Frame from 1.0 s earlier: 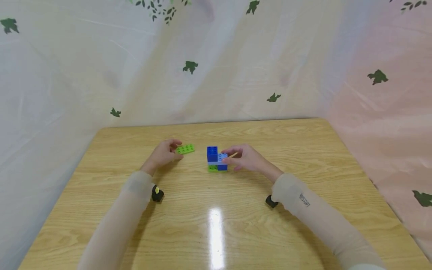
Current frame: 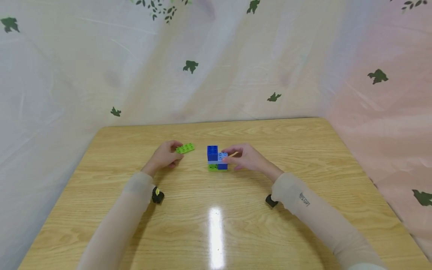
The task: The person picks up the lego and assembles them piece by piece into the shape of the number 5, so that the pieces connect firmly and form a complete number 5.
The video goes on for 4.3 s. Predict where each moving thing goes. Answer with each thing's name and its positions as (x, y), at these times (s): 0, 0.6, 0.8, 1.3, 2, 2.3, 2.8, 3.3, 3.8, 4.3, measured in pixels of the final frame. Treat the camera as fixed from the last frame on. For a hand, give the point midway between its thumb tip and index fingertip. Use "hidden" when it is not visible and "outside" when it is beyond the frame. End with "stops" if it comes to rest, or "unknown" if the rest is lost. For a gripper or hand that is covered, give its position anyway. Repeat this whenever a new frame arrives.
lime green flat lego plate: (185, 149) (189, 146) (194, 144) (209, 138) (217, 147) stops
left hand: (184, 151) (187, 148) (193, 147) (207, 141) (213, 146) (213, 148) stops

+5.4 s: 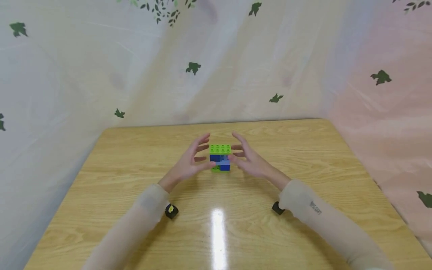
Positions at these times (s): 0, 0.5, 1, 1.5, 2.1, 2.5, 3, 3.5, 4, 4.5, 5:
blue and green lego assembly: (220, 162) (220, 162) (220, 162) (221, 162) (221, 162) (222, 165) (222, 168) stops
left hand: (213, 148) (217, 153) (217, 154) (217, 154) (217, 153) (216, 153) (214, 155) (214, 157) stops
right hand: (232, 143) (232, 146) (229, 148) (229, 148) (230, 143) (230, 146) (229, 150) (228, 152) stops

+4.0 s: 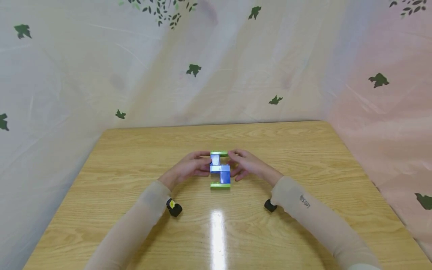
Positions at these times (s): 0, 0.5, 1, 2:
right hand: (228, 154) (228, 155) (228, 155) (236, 144)

